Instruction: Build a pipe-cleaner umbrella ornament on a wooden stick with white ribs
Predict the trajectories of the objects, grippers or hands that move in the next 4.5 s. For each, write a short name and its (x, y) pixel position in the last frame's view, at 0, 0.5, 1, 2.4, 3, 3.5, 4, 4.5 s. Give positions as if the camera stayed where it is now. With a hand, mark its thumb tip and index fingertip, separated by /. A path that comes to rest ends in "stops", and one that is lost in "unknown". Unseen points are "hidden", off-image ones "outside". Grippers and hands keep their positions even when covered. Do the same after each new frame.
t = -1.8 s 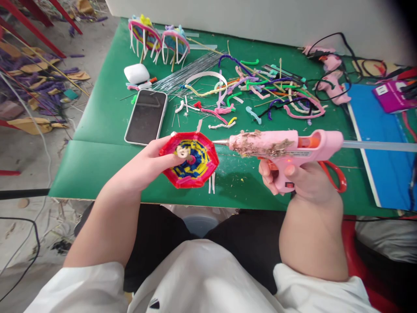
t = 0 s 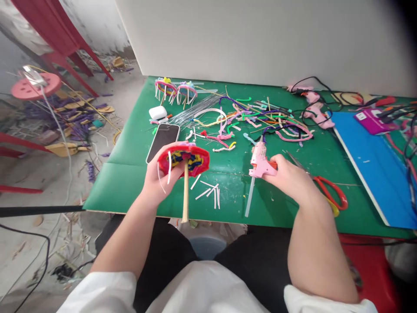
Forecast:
red-rimmed pipe-cleaner umbrella on a wooden stick: (184, 160) (158, 144) (171, 146) (213, 166) (209, 165) (207, 167) (211, 171) (213, 171)
short white pipe-cleaner rib: (195, 182) (195, 182) hidden (245, 184) (248, 181) (237, 174) stops
left hand: (188, 164)/(182, 143) (163, 147)/(155, 134) (172, 150)/(168, 137) (205, 170)/(212, 154) (203, 167)/(206, 151) (203, 168)/(201, 151) (208, 174)/(204, 155) (208, 173)/(209, 155)
right hand: (255, 173)/(270, 169) (253, 172)/(250, 166) (195, 184)/(198, 191) (242, 176)/(243, 174) (243, 170)/(240, 170) (235, 173)/(231, 172) (234, 171)/(235, 176) (231, 173)/(234, 179)

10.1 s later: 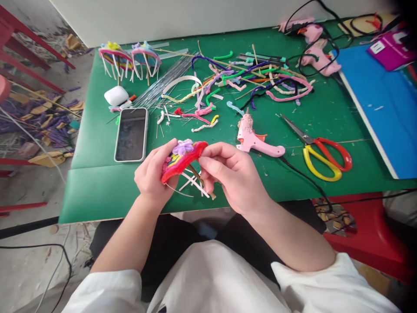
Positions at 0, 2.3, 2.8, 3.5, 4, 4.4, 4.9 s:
red-rimmed pipe-cleaner umbrella on a wooden stick: (184, 159) (183, 159) (182, 159) (176, 155) (186, 157) (186, 157) (170, 153)
short white pipe-cleaner rib: hidden (206, 177) (207, 177) (197, 160) (195, 164) (196, 164) (193, 160)
left hand: (181, 163)/(174, 142) (182, 164)/(173, 143) (180, 161)/(171, 142) (171, 158)/(167, 137) (179, 160)/(176, 139) (178, 160)/(178, 139) (168, 157)/(158, 136)
right hand: (198, 158)/(201, 162) (196, 160)/(199, 165) (197, 160)/(196, 165) (198, 162)/(202, 170) (191, 171)/(193, 177) (188, 172)/(191, 178) (208, 158)/(207, 171)

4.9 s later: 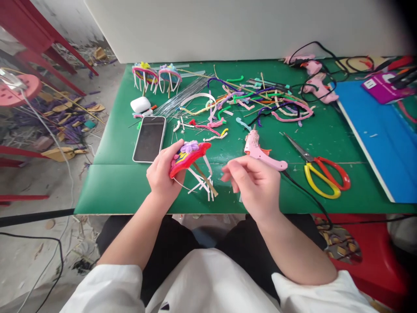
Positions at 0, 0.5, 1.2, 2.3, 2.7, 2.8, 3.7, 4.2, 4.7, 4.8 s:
red-rimmed pipe-cleaner umbrella on a wooden stick: (189, 157) (184, 161) (216, 133) (209, 139) (207, 141) (206, 141) (204, 137) (189, 150) (186, 156) (186, 157)
short white pipe-cleaner rib: (207, 165) (203, 170) (204, 156) (196, 169) (192, 174) (191, 174) (213, 162) (196, 177) (187, 181) (186, 182)
left hand: (186, 160)/(182, 142) (181, 163)/(171, 145) (200, 167)/(198, 160) (195, 165)/(194, 166) (193, 166)/(187, 174) (192, 167)/(184, 176) (171, 161)/(160, 132) (184, 161)/(182, 134) (179, 159)/(178, 137) (178, 159)/(177, 137)
right hand: (224, 163)/(220, 175) (195, 185)/(191, 184) (211, 159)/(211, 158) (207, 163)/(208, 161) (205, 165)/(206, 163) (205, 166)/(206, 164) (205, 165)/(204, 164) (195, 178)/(195, 175) (191, 183)/(192, 178) (194, 184)/(192, 176)

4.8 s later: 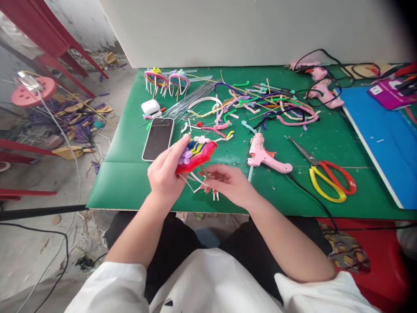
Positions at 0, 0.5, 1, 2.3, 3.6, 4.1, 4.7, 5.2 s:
red-rimmed pipe-cleaner umbrella on a wooden stick: (196, 156) (185, 150) (187, 152) (189, 155) stops
pink hot glue gun: (261, 154) (258, 152) (264, 151) (237, 206) stops
short white pipe-cleaner rib: (196, 179) (188, 172) (189, 175) (186, 180) stops
left hand: (189, 157)/(190, 137) (180, 153)/(176, 133) (182, 154)/(180, 134) (184, 158)/(183, 137) stops
right hand: (202, 182)/(200, 175) (243, 156)/(242, 148) (267, 161)/(269, 153) (231, 193)/(232, 190) (223, 201)/(231, 192) (224, 200)/(232, 194) stops

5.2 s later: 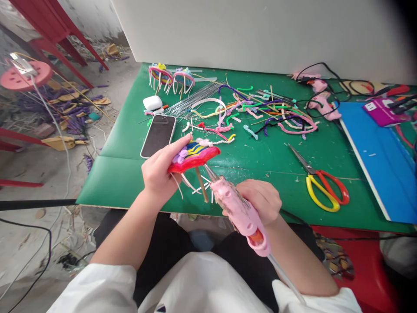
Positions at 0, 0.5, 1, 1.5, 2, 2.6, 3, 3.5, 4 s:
red-rimmed pipe-cleaner umbrella on a wooden stick: (194, 156) (193, 156) (194, 156) (194, 156) (165, 140) (178, 139) (180, 140) stops
pink hot glue gun: (239, 211) (240, 211) (238, 211) (237, 212) (247, 169) (271, 166) (269, 170) stops
short white pipe-cleaner rib: (187, 182) (187, 182) (187, 182) (187, 182) (157, 166) (165, 152) (174, 152) (178, 157) (182, 163)
short white pipe-cleaner rib: hidden hidden hidden hidden (204, 178) (204, 178) (204, 178) (212, 177) (221, 175)
left hand: (188, 158)/(191, 138) (188, 159)/(190, 137) (188, 158)/(191, 138) (190, 158)/(192, 138) (162, 137)/(156, 120) (179, 141)/(177, 135) (180, 143)/(176, 127) (175, 143)/(174, 125) (176, 147)/(176, 127)
right hand: (222, 206)/(235, 199) (224, 205)/(234, 199) (226, 204)/(233, 199) (225, 205)/(230, 198) (246, 173)/(251, 166) (274, 178)/(284, 170) (214, 176)/(211, 176) (203, 173)/(201, 182) (219, 166)/(222, 166)

